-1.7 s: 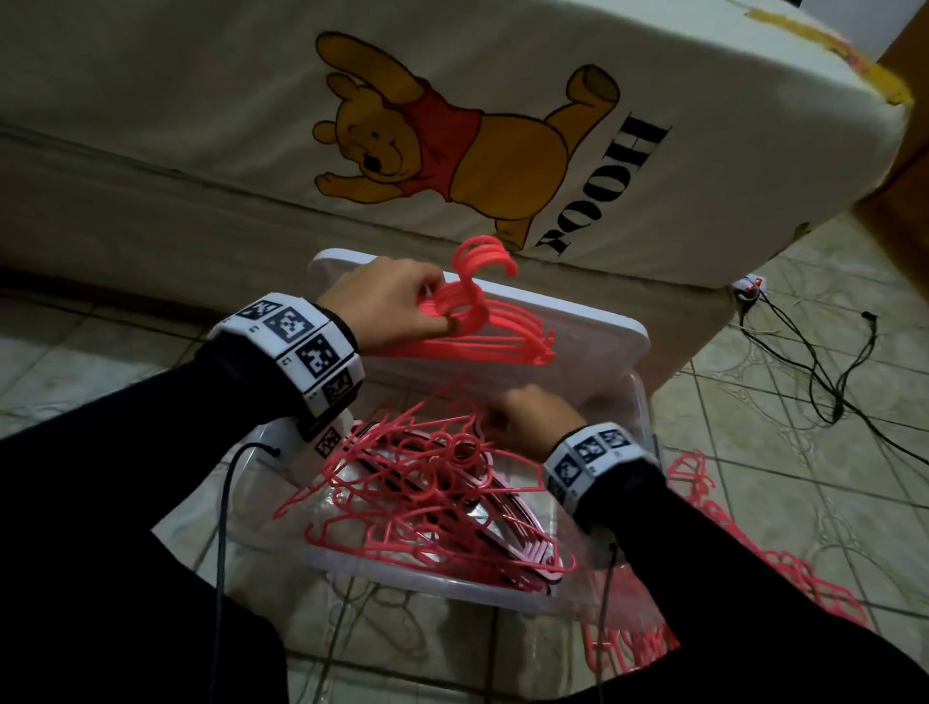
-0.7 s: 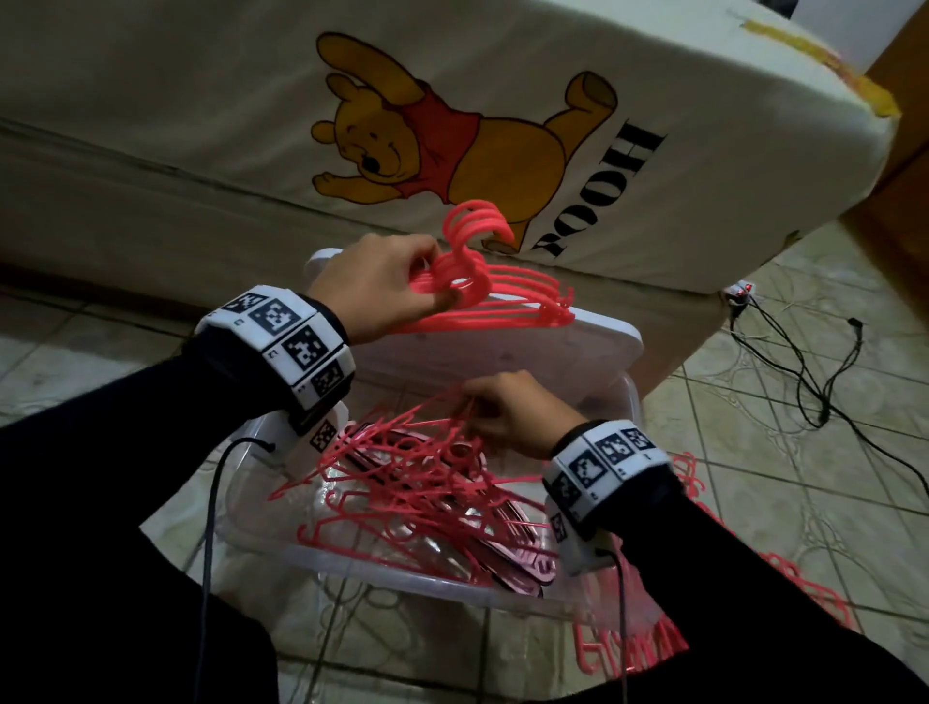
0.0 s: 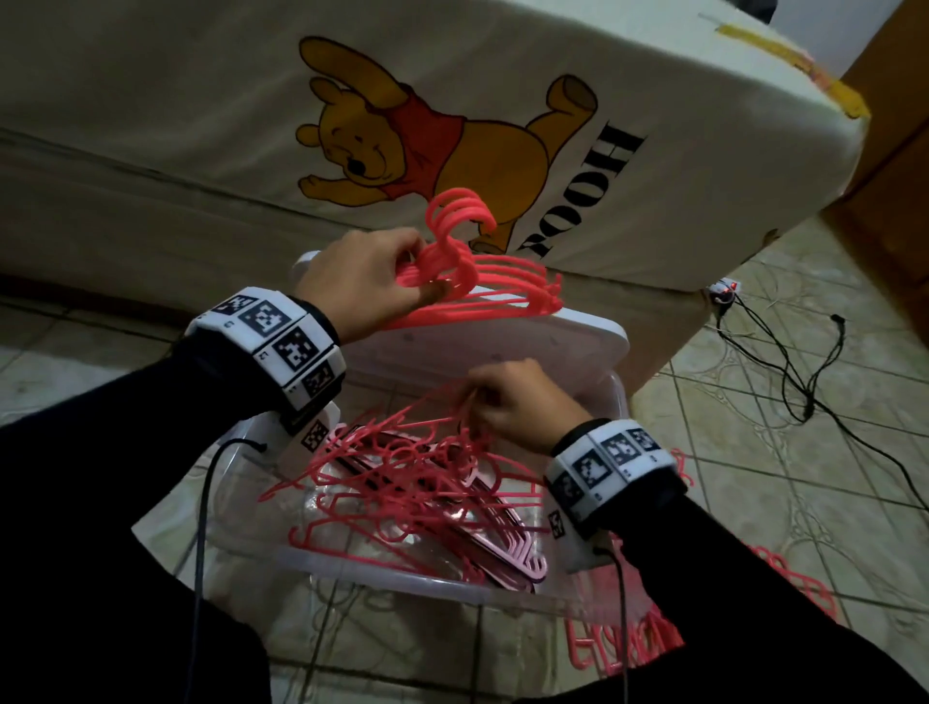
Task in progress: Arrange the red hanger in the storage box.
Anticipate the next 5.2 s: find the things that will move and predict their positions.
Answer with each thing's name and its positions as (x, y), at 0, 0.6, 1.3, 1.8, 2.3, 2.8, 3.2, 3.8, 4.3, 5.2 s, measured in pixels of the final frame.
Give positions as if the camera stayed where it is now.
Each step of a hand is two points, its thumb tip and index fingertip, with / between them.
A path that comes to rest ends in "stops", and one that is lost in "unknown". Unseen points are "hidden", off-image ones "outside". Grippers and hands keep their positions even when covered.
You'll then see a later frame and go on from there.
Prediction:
bunch of red hangers: (453, 279) (436, 239) (441, 252) (439, 254) (430, 238) (450, 289) (473, 336) (452, 313) (452, 306) (437, 267)
red plastic hanger: (447, 435) (527, 415) (463, 444) hidden hidden hidden hidden hidden hidden hidden
red plastic hanger: hidden hidden hidden (434, 457) (457, 418) (506, 371) (479, 344) hidden hidden hidden
red plastic hanger: hidden hidden hidden hidden hidden hidden hidden hidden (443, 479) (515, 342)
left hand: (459, 286)/(421, 276) (447, 241)/(401, 238) (446, 255)/(405, 251) (441, 259)/(406, 253) (441, 239)/(395, 237) (467, 290)/(433, 286) (481, 292)/(459, 319) (459, 296)/(435, 296) (447, 310)/(428, 300) (456, 254)/(414, 267)
right hand: (480, 409)/(456, 408) (535, 329)/(525, 326) (472, 412)/(458, 411) (412, 469)/(396, 468) (472, 376)/(468, 360) (508, 318)/(512, 302) (490, 292)/(502, 277) (495, 415)/(494, 416) (460, 482)/(464, 471) (557, 340)/(558, 335)

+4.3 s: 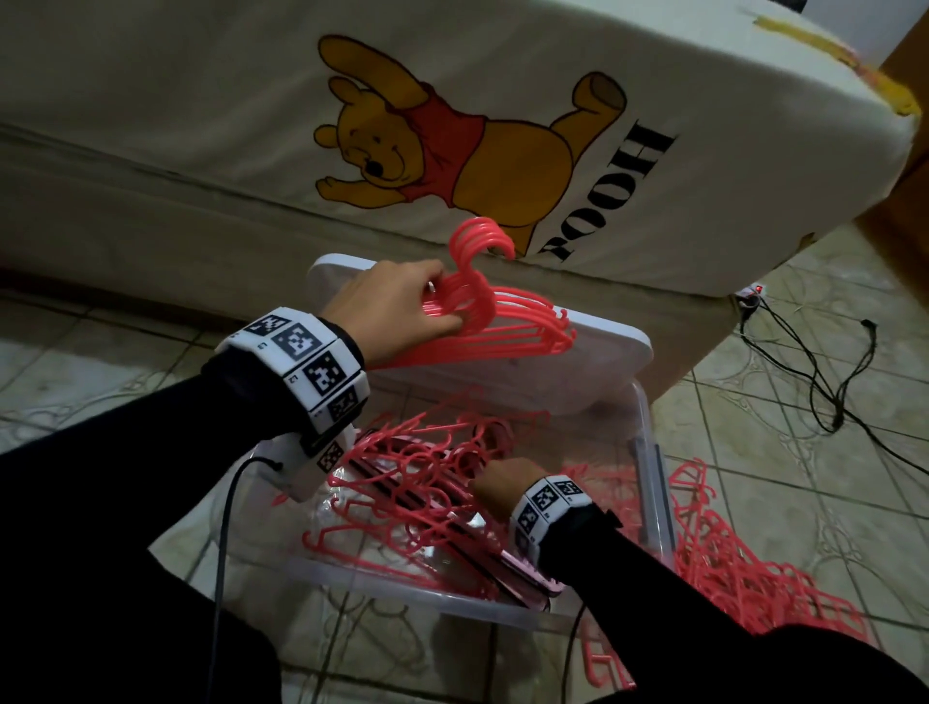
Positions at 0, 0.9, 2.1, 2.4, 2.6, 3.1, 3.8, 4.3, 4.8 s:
bunch of red hangers: (470, 312) (456, 272) (478, 309) (480, 317) (480, 318) (475, 284) (486, 298) stops
red plastic hanger: (457, 486) (536, 350) hidden hidden hidden hidden hidden hidden hidden
red plastic hanger: hidden hidden hidden (431, 493) (422, 493) (445, 463) (437, 502) hidden hidden
left hand: (466, 316)/(446, 305) (477, 260)/(433, 272) (488, 311)/(465, 294) (485, 316)/(459, 301) (490, 324)/(463, 306) (480, 291)/(459, 266) (491, 306)/(465, 288) (480, 306)/(452, 287) (484, 302)/(456, 283)
right hand: (475, 491)/(479, 478) (580, 349)/(582, 344) (493, 431)/(490, 442) (441, 498)/(448, 493) (425, 492)/(433, 491) (482, 411)/(459, 413) (474, 504)/(462, 501) (488, 448)/(488, 441) (476, 427)/(463, 425)

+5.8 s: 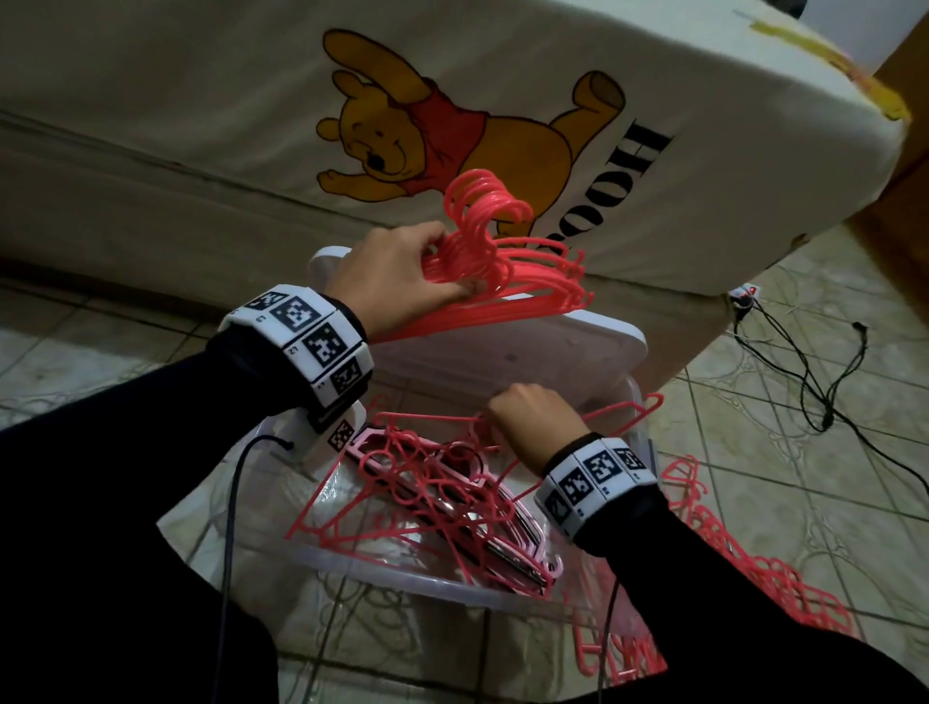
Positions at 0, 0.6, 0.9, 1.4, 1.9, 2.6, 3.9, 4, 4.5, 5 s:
bunch of red hangers: (479, 276) (473, 271) (472, 272) (466, 266) (466, 264) (460, 258) (480, 323) (475, 322) (471, 319) (469, 310)
red plastic hanger: (508, 433) (514, 425) (508, 430) (499, 414) (506, 434) (495, 420) (490, 329) hidden hidden hidden
left hand: (488, 284)/(457, 266) (481, 279)/(452, 262) (481, 278)/(452, 261) (480, 271)/(445, 257) (481, 268)/(446, 253) (475, 260)/(441, 242) (486, 332)/(459, 314) (487, 328)/(455, 313) (478, 321)/(450, 301) (473, 315)/(447, 298)
right hand: (491, 423)/(488, 424) (497, 397)/(493, 390) (502, 409)/(498, 404) (495, 391)/(488, 384) (512, 424)/(509, 423) (530, 367)/(532, 345) (513, 276)/(547, 254) (525, 286)/(550, 287) (486, 433)/(484, 428) (480, 429)/(476, 427)

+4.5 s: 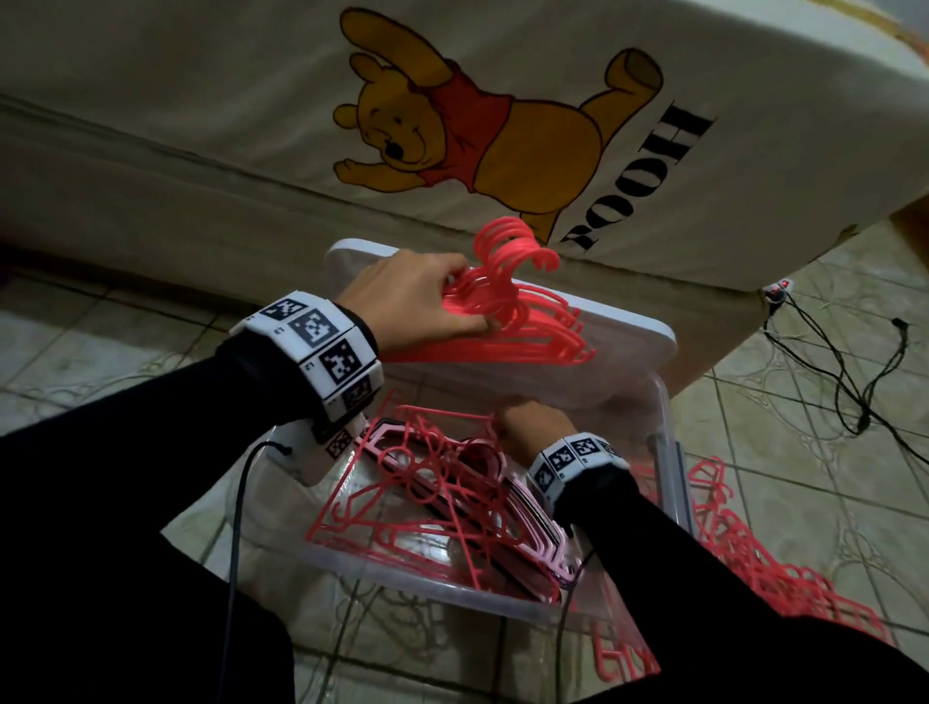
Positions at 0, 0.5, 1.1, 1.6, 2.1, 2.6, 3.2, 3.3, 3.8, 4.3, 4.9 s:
bunch of red hangers: (493, 316) (492, 307) (497, 299) (498, 284) (504, 295) (494, 289) (491, 294) (490, 295) (488, 259) (471, 261) (508, 302)
red plastic hanger: (472, 443) (475, 453) (488, 450) (515, 414) (505, 429) (497, 436) (490, 431) (502, 427) (508, 412) (522, 400) (530, 322)
left hand: (501, 318)/(471, 296) (497, 313)/(468, 294) (501, 306)/(469, 288) (509, 288)/(469, 268) (513, 300)/(479, 283) (499, 294)/(469, 274) (496, 299)/(466, 282) (494, 299)/(462, 283) (502, 253)/(470, 238) (491, 255)/(457, 244) (524, 275)/(491, 288)
right hand: (505, 433)/(503, 427) (499, 427)/(495, 425) (516, 436)/(503, 424) (509, 387)/(494, 381) (496, 413)/(492, 417) (498, 419)/(494, 416) (502, 426)/(502, 417) (506, 438)/(507, 424) (547, 421)/(536, 415) (523, 420)/(525, 418) (522, 367)/(523, 365)

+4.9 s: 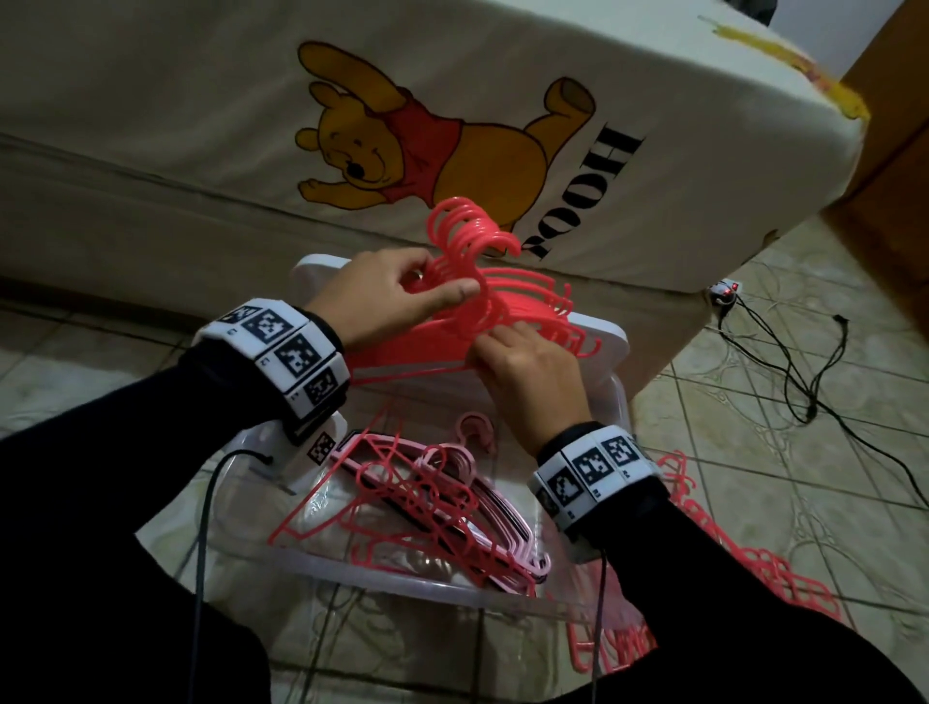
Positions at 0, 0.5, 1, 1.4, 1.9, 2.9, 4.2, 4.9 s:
bunch of red hangers: (462, 308) (450, 316) (421, 316) (440, 319) (452, 302) (446, 287) (449, 274) (418, 263)
red plastic hanger: (486, 327) (457, 330) hidden hidden hidden hidden hidden hidden
red plastic hanger: hidden hidden hidden (425, 500) (451, 449) (458, 438) (459, 424) (501, 370)
left hand: (473, 282)/(447, 296) (457, 323)/(435, 294) (431, 317)/(395, 307) (443, 317)/(410, 306) (446, 308)/(428, 284) (448, 292)/(428, 273) (453, 275)/(438, 253) (426, 262)/(405, 244)
right hand: (481, 368)/(482, 366) (457, 390)/(461, 384) (446, 454)/(447, 450) (425, 518)/(408, 485) (492, 436)/(492, 433) (497, 418)/(499, 413) (509, 438)/(495, 441) (516, 411)/(515, 409)

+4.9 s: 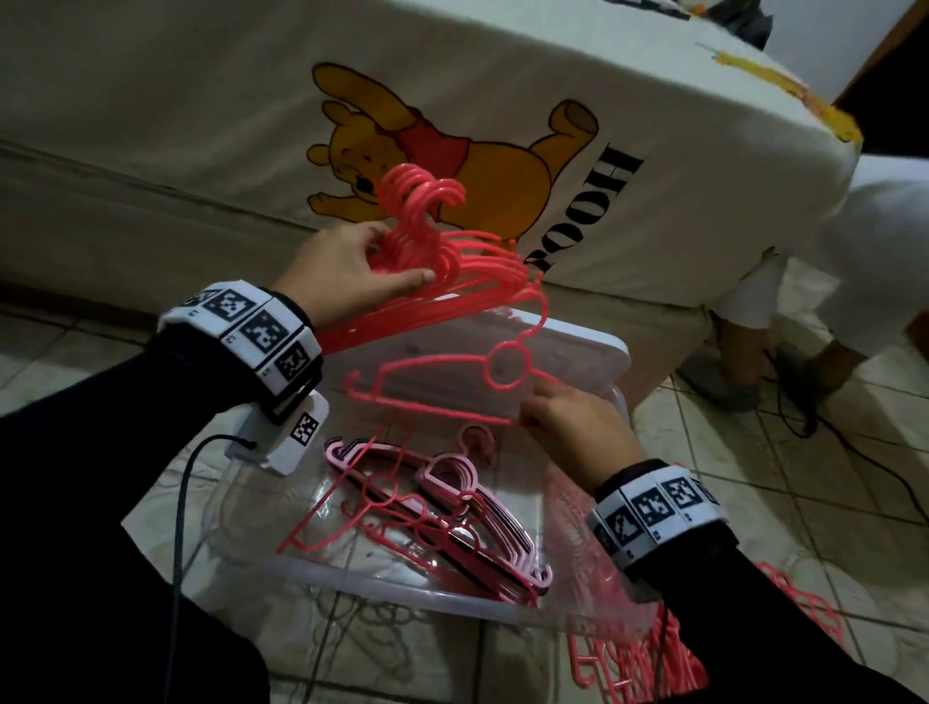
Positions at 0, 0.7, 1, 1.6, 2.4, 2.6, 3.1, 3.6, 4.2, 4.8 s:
bunch of red hangers: (425, 276) (436, 275) (456, 285) (473, 330) (488, 365) (487, 366) (452, 338) (466, 343) (467, 298) (459, 288)
red plastic hanger: (505, 380) (602, 281) (532, 305) (487, 337) hidden hidden hidden hidden hidden hidden
red plastic hanger: (436, 540) (436, 540) (436, 540) (436, 540) (436, 540) (436, 540) (436, 540) (434, 526) (487, 475) (520, 447)
red plastic hanger: (359, 494) (359, 494) (359, 494) (359, 494) (359, 494) (359, 494) (359, 494) (359, 494) (404, 495) (418, 492)
left hand: (434, 274)/(413, 257) (466, 273)/(424, 261) (480, 279)/(451, 273) (480, 331)/(460, 306) (447, 361)/(446, 332) (436, 350)/(430, 341) (410, 323)/(402, 308) (431, 332)/(416, 313) (460, 318)/(419, 296) (457, 304)/(414, 287)
right hand: (520, 421)/(519, 420) (550, 348)/(557, 337) (499, 378)/(503, 364) (518, 346)/(538, 341) (521, 367)/(513, 360) (513, 371)/(509, 362) (501, 474)/(504, 462) (444, 490)/(450, 497) (493, 412)/(480, 403) (534, 379)/(523, 372)

